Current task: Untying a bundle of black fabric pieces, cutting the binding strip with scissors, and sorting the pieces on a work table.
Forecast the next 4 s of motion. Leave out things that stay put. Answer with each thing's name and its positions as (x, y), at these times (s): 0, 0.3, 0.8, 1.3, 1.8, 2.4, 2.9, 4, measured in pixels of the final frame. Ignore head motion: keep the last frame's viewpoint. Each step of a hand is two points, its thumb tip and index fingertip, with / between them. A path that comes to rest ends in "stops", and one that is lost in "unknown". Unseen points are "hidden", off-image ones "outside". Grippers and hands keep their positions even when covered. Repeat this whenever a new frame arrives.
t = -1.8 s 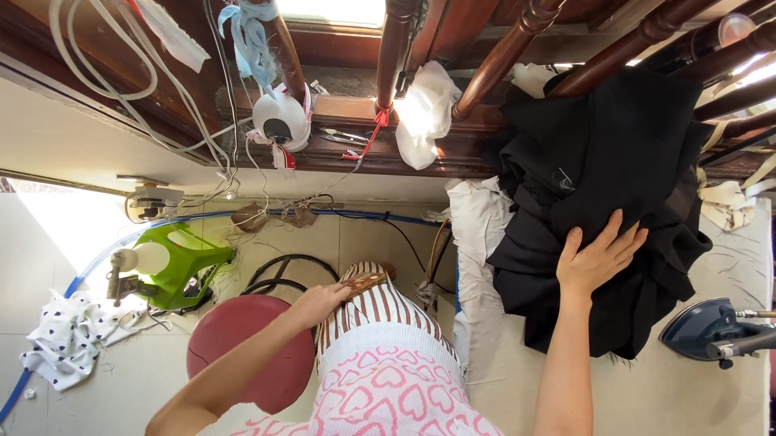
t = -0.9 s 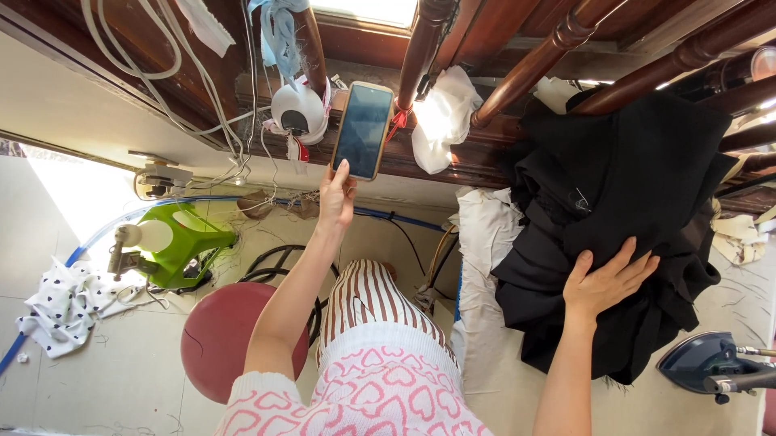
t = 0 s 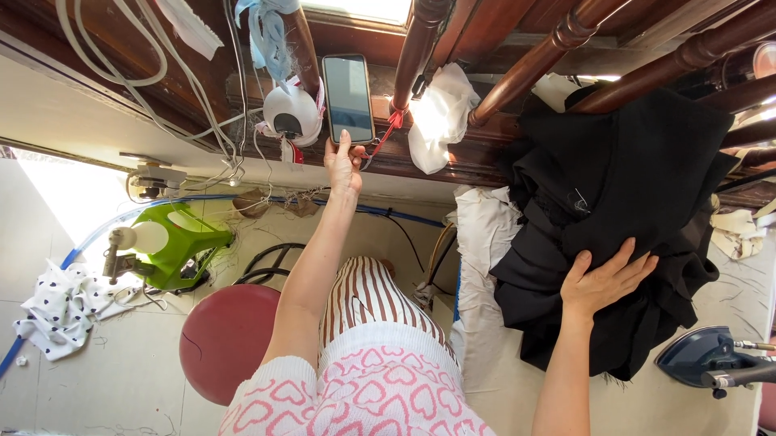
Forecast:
bundle of black fabric pieces: (610, 228) (610, 228) (610, 228) (610, 228) (604, 233) (587, 228) (670, 271) (593, 288)
left hand: (345, 130)/(342, 139) (347, 134)/(342, 139) (445, 233)/(442, 207) (584, 279)/(631, 247) (569, 284)/(592, 259) (539, 256)/(579, 241) (718, 292)/(724, 305) (566, 298)/(615, 301)
right hand: (589, 251)/(633, 240) (590, 252)/(634, 240) (588, 254)/(639, 243) (582, 296)/(615, 285) (610, 296)/(603, 290) (573, 277)/(622, 268) (722, 364)/outside (566, 367)/(630, 392)

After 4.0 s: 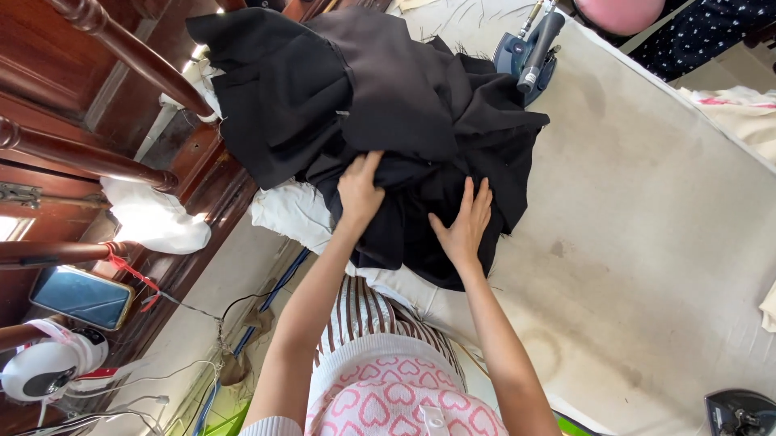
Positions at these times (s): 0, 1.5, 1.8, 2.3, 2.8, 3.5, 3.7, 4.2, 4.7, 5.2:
bundle of black fabric pieces: (388, 145) (426, 155) (427, 163) (429, 160) (428, 164) (428, 165) (429, 169) (418, 183) (409, 181) (408, 182)
white cloth binding strip: hidden hidden hidden hidden hidden hidden hidden (429, 199) (387, 226) (405, 216)
left hand: (373, 180)/(385, 145) (455, 208)/(452, 151) (439, 217)/(447, 167) (349, 108)/(372, 67) (354, 149)/(353, 91) (411, 153)/(425, 121) (424, 142)/(441, 115) (459, 163)/(455, 137) (377, 187)/(370, 156) (389, 196)/(409, 153)
right hand: (432, 215)/(471, 176) (480, 174)/(482, 167) (460, 193)/(470, 181) (490, 195)/(511, 176) (471, 149)/(519, 114) (461, 164)/(499, 117) (441, 198)/(448, 201) (412, 250)/(413, 236) (474, 220)/(488, 196) (413, 294)/(449, 266)

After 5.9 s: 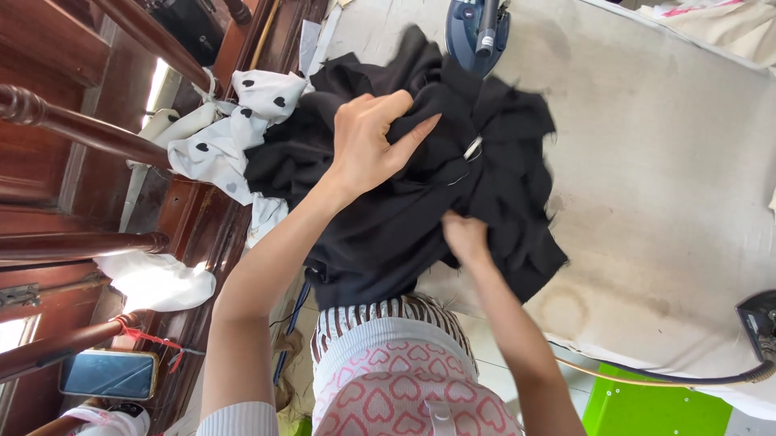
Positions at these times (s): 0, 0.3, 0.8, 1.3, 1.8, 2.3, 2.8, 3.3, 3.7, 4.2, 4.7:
bundle of black fabric pieces: (406, 170) (449, 166) (424, 157) (413, 157) (447, 181) (433, 176) (427, 175) stops
white cloth binding strip: (473, 148) (511, 133) (440, 74) (442, 94) (444, 112) (446, 128) (438, 142) (434, 155) (438, 155) (436, 154) (437, 169)
left hand: (435, 118)/(398, 136) (476, 157)/(420, 167) (415, 145)/(393, 77) (374, 151)/(364, 156) (350, 123)/(335, 139) (428, 193)/(436, 131) (404, 206)/(415, 157) (394, 214)/(408, 167) (417, 204)/(416, 179) (395, 184)/(406, 173) (419, 201)/(402, 160)
right hand: (440, 203)/(443, 194) (531, 210)/(541, 173) (402, 246)/(426, 198) (524, 180)/(544, 138) (713, 221)/(708, 206) (469, 184)/(486, 156) (544, 190)/(540, 183) (413, 223)/(420, 216) (394, 236)/(399, 234) (437, 246)/(441, 224) (367, 269)/(365, 248)

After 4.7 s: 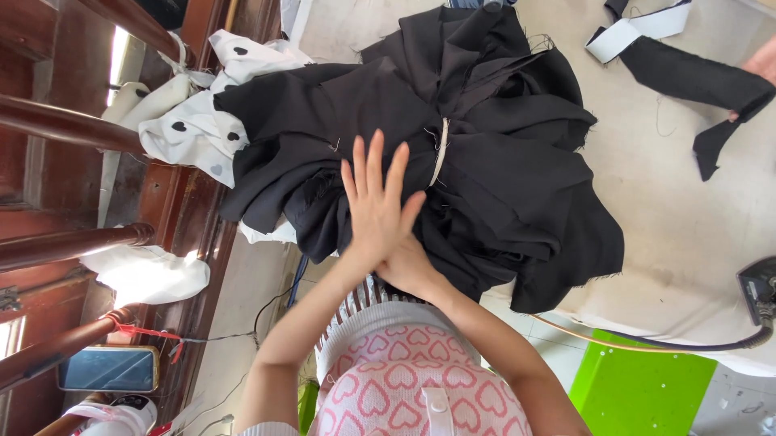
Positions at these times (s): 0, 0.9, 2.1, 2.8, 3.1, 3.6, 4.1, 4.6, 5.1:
bundle of black fabric pieces: (427, 160) (431, 151) (416, 135) (415, 144) (415, 143) (418, 145) (416, 149) (444, 158) (442, 148)
white cloth binding strip: (441, 150) (445, 127) (423, 93) (419, 109) (414, 116) (414, 118) (419, 133) (452, 182) (441, 171)
left hand: (425, 191)/(405, 145) (360, 147)/(385, 125) (384, 160)/(391, 152) (395, 141)/(365, 82) (368, 155)/(369, 89) (377, 170)/(347, 93) (317, 121)/(329, 64) (361, 100)/(383, 54) (422, 165)/(459, 119)
right hand: (367, 256)/(364, 234) (475, 181)/(490, 184) (414, 187)/(426, 147) (400, 206)/(396, 183) (434, 210)/(431, 205) (399, 242)/(381, 189) (510, 229)/(490, 203) (593, 167)/(572, 156) (566, 181)/(578, 156)

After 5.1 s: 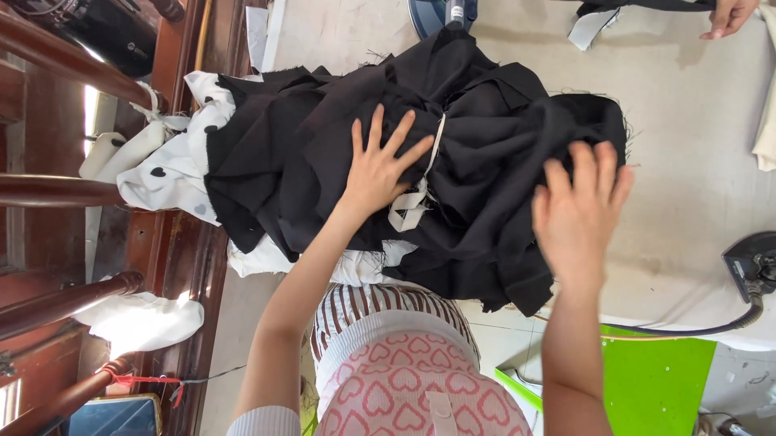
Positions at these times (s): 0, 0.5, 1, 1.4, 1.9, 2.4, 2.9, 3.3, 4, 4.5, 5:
white cloth binding strip: (421, 191) (425, 174) (418, 181) (420, 173) (416, 176) (411, 196) (414, 217) (432, 148) (431, 169) (433, 160) (409, 174)
left hand: (402, 185)/(432, 140) (408, 126)/(416, 100) (412, 120)/(414, 97) (413, 120)/(414, 98) (413, 118)/(414, 98) (411, 120)/(412, 98) (414, 152)/(440, 135) (426, 168)/(429, 146) (432, 164)/(432, 138) (447, 178)/(445, 141) (398, 132)/(410, 108)
right hand: (542, 190)/(550, 166) (429, 191)/(433, 188) (442, 190)/(433, 190) (411, 177)/(429, 174) (415, 187)/(423, 185) (392, 237)/(408, 255) (402, 288)/(422, 294) (464, 173)/(503, 124) (465, 171)/(504, 126) (465, 168)/(506, 128) (431, 191)/(431, 187)

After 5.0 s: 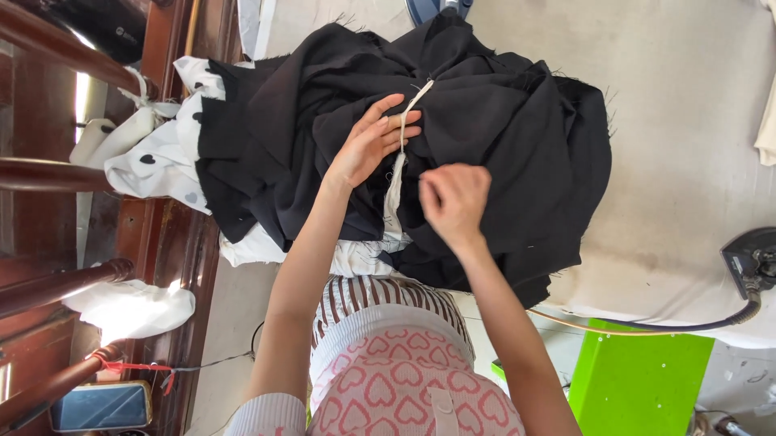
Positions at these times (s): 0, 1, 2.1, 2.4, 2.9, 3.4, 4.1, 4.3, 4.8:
white cloth binding strip: (399, 163) (421, 164) (411, 153) (408, 153) (409, 158) (415, 154) (412, 160) stops
left hand: (387, 120)/(400, 97) (415, 138)/(420, 136) (394, 145)/(402, 160) (388, 137)/(389, 160) (393, 153)/(397, 163) (409, 153)/(413, 158) (407, 169)/(403, 142) (410, 168)/(410, 161) (393, 162)/(394, 167)
right hand: (422, 181)/(421, 177) (427, 167)/(422, 194) (445, 136)/(442, 162) (433, 160)/(440, 183) (428, 145)/(423, 161) (418, 149)/(413, 146) (421, 165)/(416, 161) (426, 185)/(438, 185) (505, 167)/(516, 191)

